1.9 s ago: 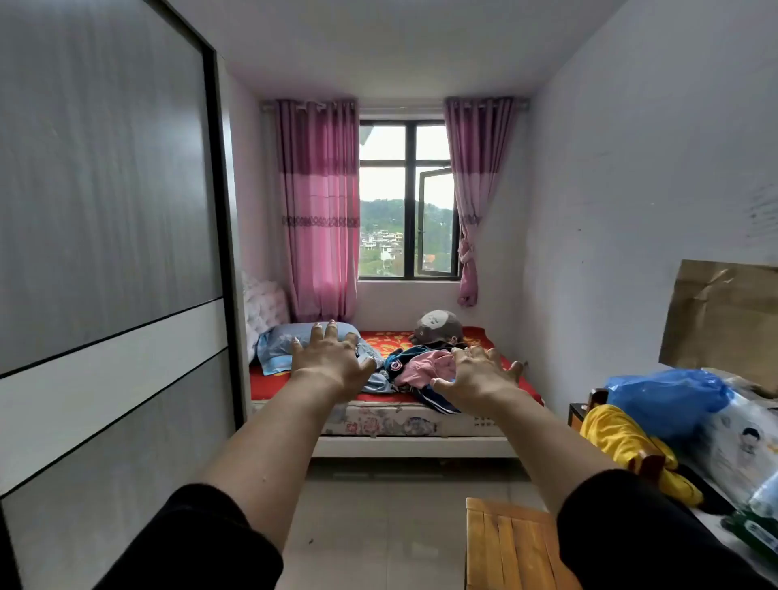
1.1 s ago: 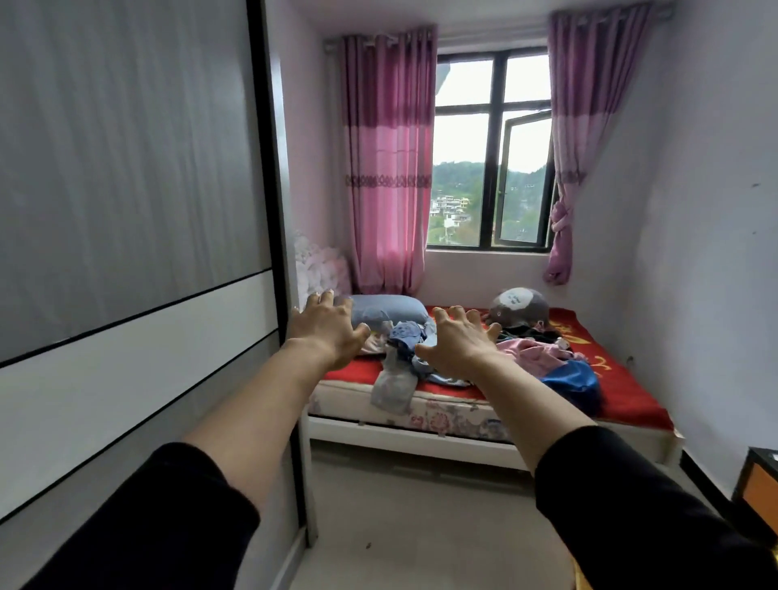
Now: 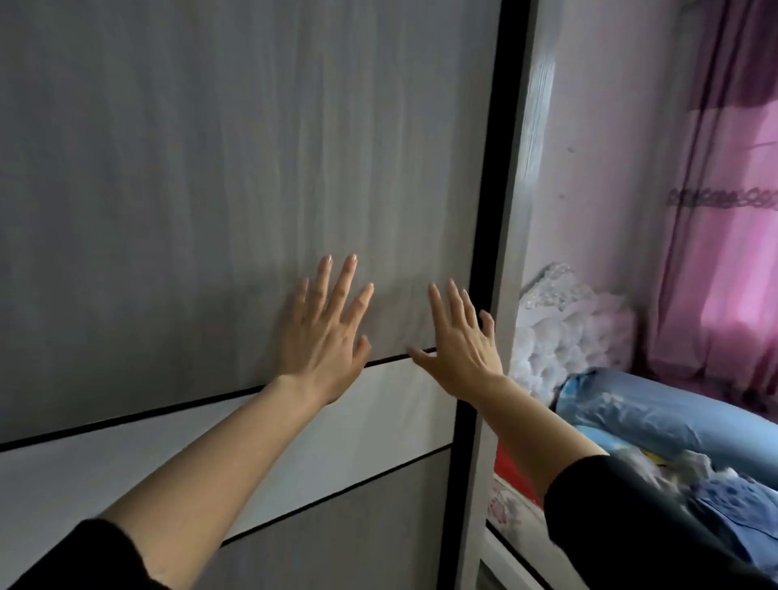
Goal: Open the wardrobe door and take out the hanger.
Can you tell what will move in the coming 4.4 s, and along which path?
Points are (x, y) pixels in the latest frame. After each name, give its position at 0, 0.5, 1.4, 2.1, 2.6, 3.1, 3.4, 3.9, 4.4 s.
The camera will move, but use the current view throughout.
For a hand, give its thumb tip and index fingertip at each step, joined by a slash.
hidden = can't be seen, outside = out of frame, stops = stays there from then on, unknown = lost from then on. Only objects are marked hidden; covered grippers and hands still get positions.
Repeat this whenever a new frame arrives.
grey sliding wardrobe door with white stripe: (237, 292) (250, 292) (162, 332) outside outside hidden hidden hidden hidden
left hand: (364, 335)/(363, 283) (329, 331)/(333, 279) (199, 345)/(212, 287) outside outside outside outside (221, 290)/(216, 243) (322, 204)/(324, 171)
right hand: (405, 340)/(437, 277) (360, 331)/(374, 273) (259, 345)/(270, 281) outside outside outside outside (282, 306)/(283, 265) (376, 241)/(377, 216)

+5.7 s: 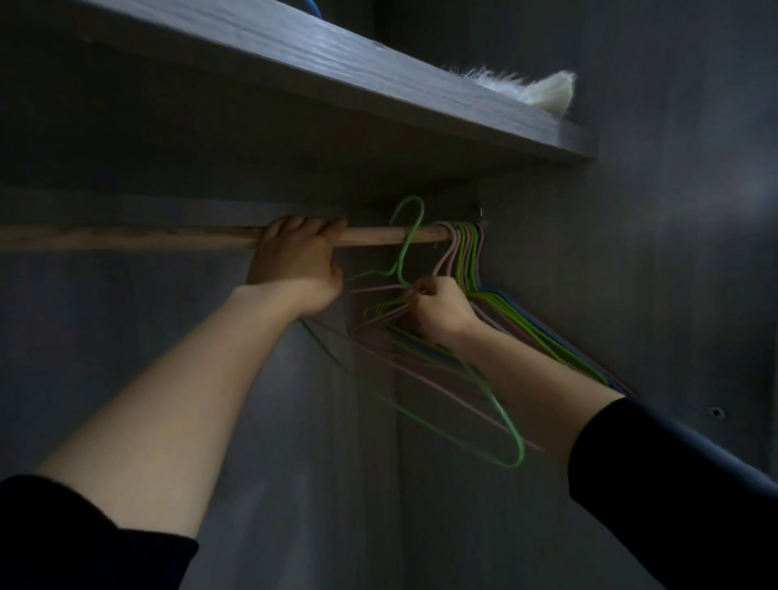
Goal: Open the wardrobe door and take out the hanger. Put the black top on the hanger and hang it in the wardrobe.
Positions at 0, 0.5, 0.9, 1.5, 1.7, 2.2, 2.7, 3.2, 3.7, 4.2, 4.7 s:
green wire hanger: (407, 341) (413, 346) (562, 414) outside hidden hidden hidden hidden outside outside hidden
left hand: (336, 258)/(345, 204) (342, 264)/(345, 204) (436, 310)/(426, 268) outside outside outside outside outside outside outside outside
right hand: (411, 293)/(403, 298) (414, 283)/(406, 293) (509, 326)/(495, 340) outside unknown

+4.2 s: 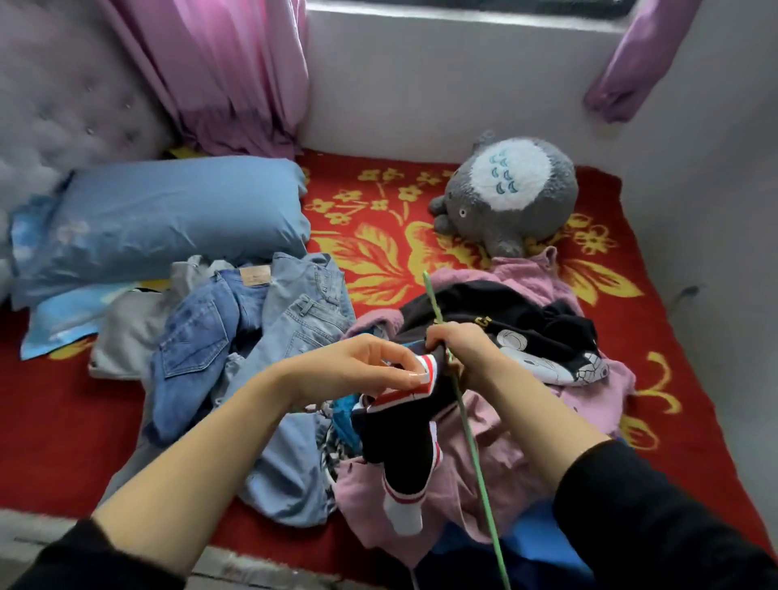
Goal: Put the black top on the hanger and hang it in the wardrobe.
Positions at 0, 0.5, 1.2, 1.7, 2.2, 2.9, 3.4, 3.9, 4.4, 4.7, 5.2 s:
green wire hanger: (459, 401) (559, 309) (555, 249) (675, 166) (668, 213) (589, 275) (510, 256) (489, 282) (476, 293) (424, 230) (386, 210)
black number 23 top with white sleeves: (399, 432) (465, 356) (420, 298) (420, 266) (426, 285) (382, 312) (401, 317) (390, 328) (400, 334) (396, 337) (381, 335)
left hand: (423, 379)/(425, 389) (457, 319)/(439, 311) outside/(484, 21) (254, 38)/(283, 38) (419, 68)/(422, 91) (407, 91)/(402, 111) (463, 166)/(472, 143) (464, 183)/(415, 197) (486, 216)/(401, 208) (423, 160)/(334, 180) (392, 146)/(314, 187)
right hand: (427, 351)/(427, 341) (499, 215)/(500, 203) (458, 205)/(499, 192) (663, 78)/(654, 78) (605, 112)/(623, 112) (605, 196)/(594, 206) (510, 177)/(526, 177) (471, 270)/(468, 247) (518, 269)/(506, 268) (553, 321)/(554, 328) (533, 252)/(534, 239)

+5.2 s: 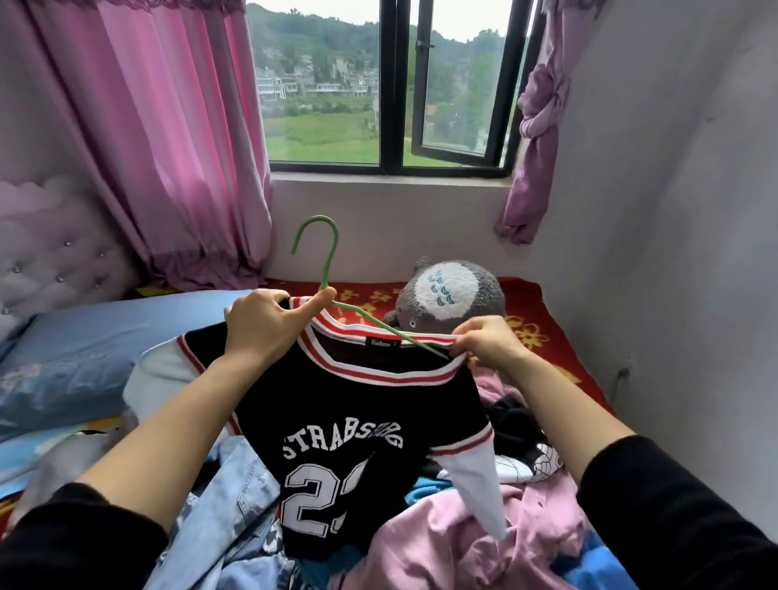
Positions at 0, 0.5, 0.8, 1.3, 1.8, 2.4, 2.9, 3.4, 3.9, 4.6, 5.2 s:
green wire hanger: (334, 335) (252, 196) (205, 112) outside hidden hidden hidden hidden hidden hidden hidden
black number 23 top with white sleeves: (340, 444) (303, 366) (269, 366) outside hidden hidden hidden hidden hidden hidden hidden
left hand: (334, 291)/(277, 323) (239, 137)/(181, 189) (3, 113)/outside unknown
right hand: (455, 355)/(452, 345) (340, 181)/(347, 199) (324, 91)/(342, 118) unknown

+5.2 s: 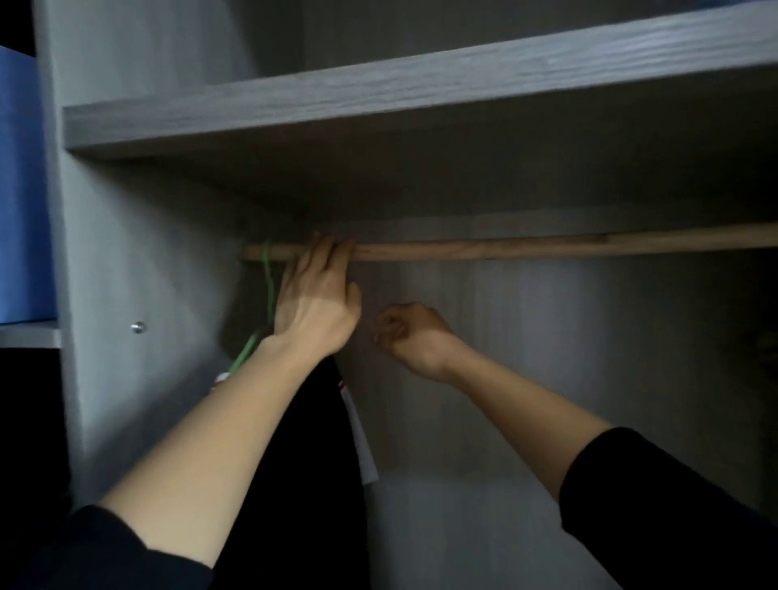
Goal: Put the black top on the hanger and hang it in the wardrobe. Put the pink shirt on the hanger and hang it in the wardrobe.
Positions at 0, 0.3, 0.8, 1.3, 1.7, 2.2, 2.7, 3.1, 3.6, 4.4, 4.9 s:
left hand: (349, 281)/(344, 236) (511, 275)/(511, 231) (672, 266)/(661, 233) (660, 262)/(660, 231) (666, 272)/(667, 226) outside unknown
right hand: (380, 340)/(381, 339) (542, 339)/(531, 317) outside outside outside outside unknown

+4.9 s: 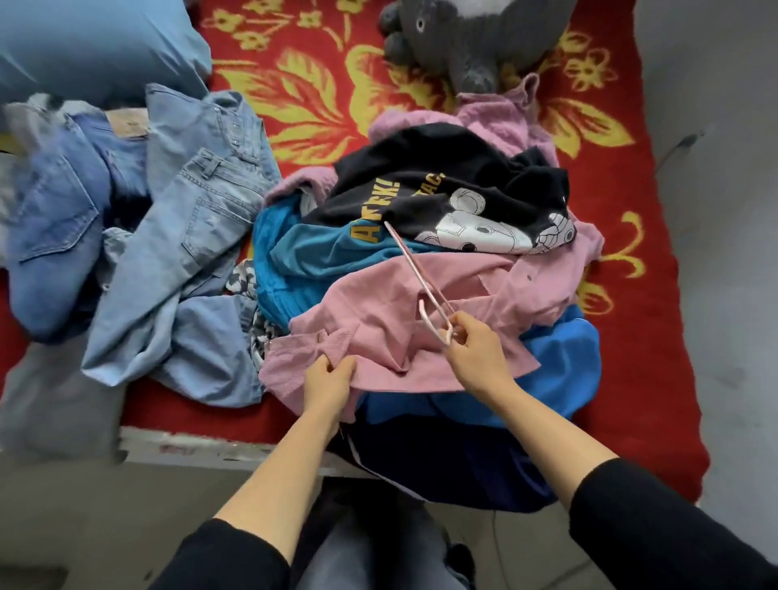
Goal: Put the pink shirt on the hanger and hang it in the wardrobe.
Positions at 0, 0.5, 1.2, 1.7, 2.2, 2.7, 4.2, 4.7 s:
pink wire hanger: (438, 310) (284, 258) hidden hidden hidden outside (478, 178) (483, 277)
pink button shirt: (401, 322) (353, 352) (348, 192) outside outside (395, 105) (325, 234) (327, 266)
left hand: (352, 363)/(355, 365) (279, 329)/(329, 298) (317, 68)/(301, 77) unknown
right hand: (442, 332)/(444, 342) (313, 299)/(277, 280) unknown

